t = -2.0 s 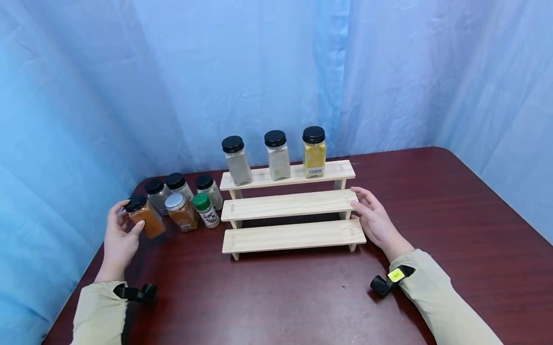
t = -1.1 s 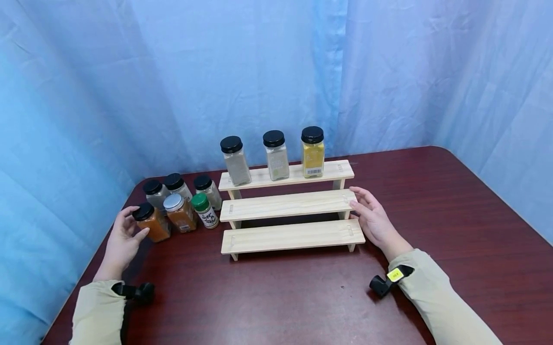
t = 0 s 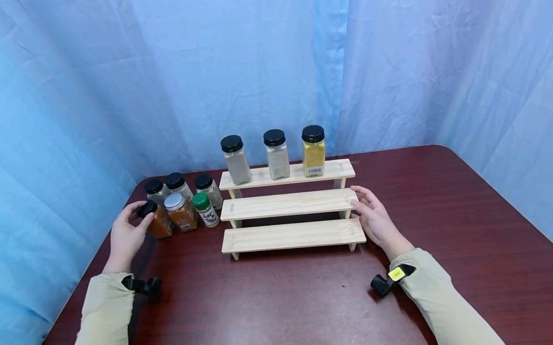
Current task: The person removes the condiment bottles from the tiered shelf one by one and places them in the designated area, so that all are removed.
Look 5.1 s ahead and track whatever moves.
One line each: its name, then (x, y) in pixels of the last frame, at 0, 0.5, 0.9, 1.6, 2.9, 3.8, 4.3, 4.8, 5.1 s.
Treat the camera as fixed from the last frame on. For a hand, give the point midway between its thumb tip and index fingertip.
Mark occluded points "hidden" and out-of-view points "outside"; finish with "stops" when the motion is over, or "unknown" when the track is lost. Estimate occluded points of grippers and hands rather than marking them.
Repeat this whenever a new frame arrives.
left hand: (155, 206) (155, 204) (155, 203) (145, 197) (178, 186) (219, 167) (231, 159) (234, 156) (235, 154)

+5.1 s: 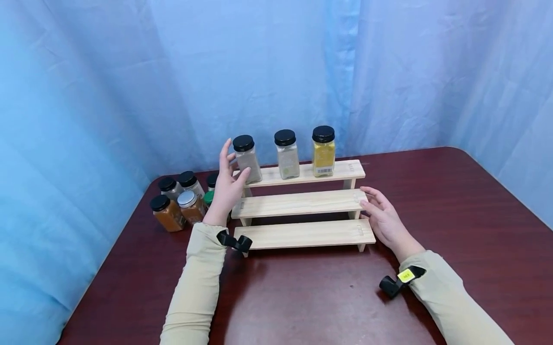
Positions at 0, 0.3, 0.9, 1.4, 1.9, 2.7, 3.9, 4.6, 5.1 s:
black-lidded jar of gray powder: (247, 159) (247, 160) (247, 167) (243, 175) (246, 184) (227, 207) (208, 234) (213, 236) (213, 233)
left hand: (246, 154) (248, 154) (247, 161) (240, 170) (243, 180) (222, 203) (210, 226) (213, 229) (214, 229)

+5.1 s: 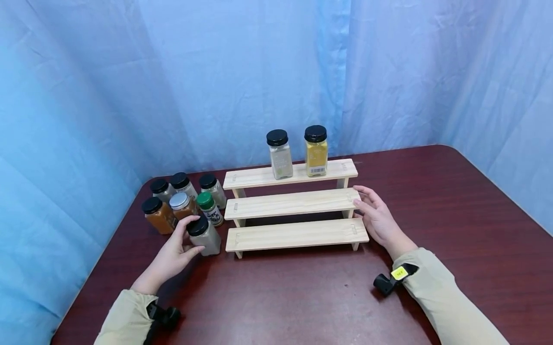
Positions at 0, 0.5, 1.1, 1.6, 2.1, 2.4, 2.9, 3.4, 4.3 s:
left hand: (207, 231) (208, 229) (207, 227) (192, 217) (183, 210) (188, 204) (213, 188) (239, 172) (269, 154)

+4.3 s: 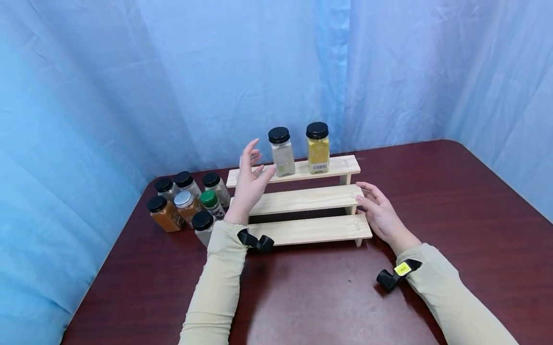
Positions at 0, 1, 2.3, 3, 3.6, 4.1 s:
black-lidded jar of off-white powder: (282, 151) (282, 152) (281, 162) (273, 178) (258, 191) (235, 200)
left hand: (271, 152) (283, 146) (281, 156) (272, 176) (256, 190) (232, 199)

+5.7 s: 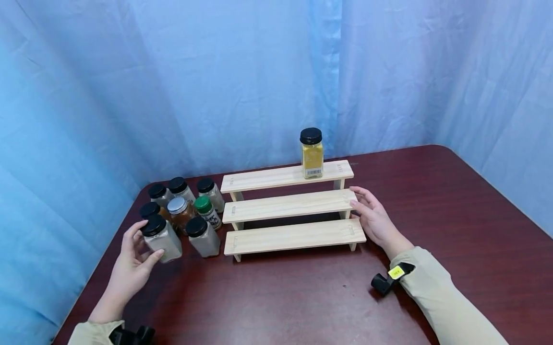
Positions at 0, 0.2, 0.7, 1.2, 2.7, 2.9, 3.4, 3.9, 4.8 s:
black-lidded jar of off-white powder: (162, 240) (171, 243) (178, 247) (173, 247) (178, 242) stops
left hand: (161, 233) (172, 236) (179, 238) (173, 240) (174, 234) (174, 233) (152, 227) (137, 225) (182, 192)

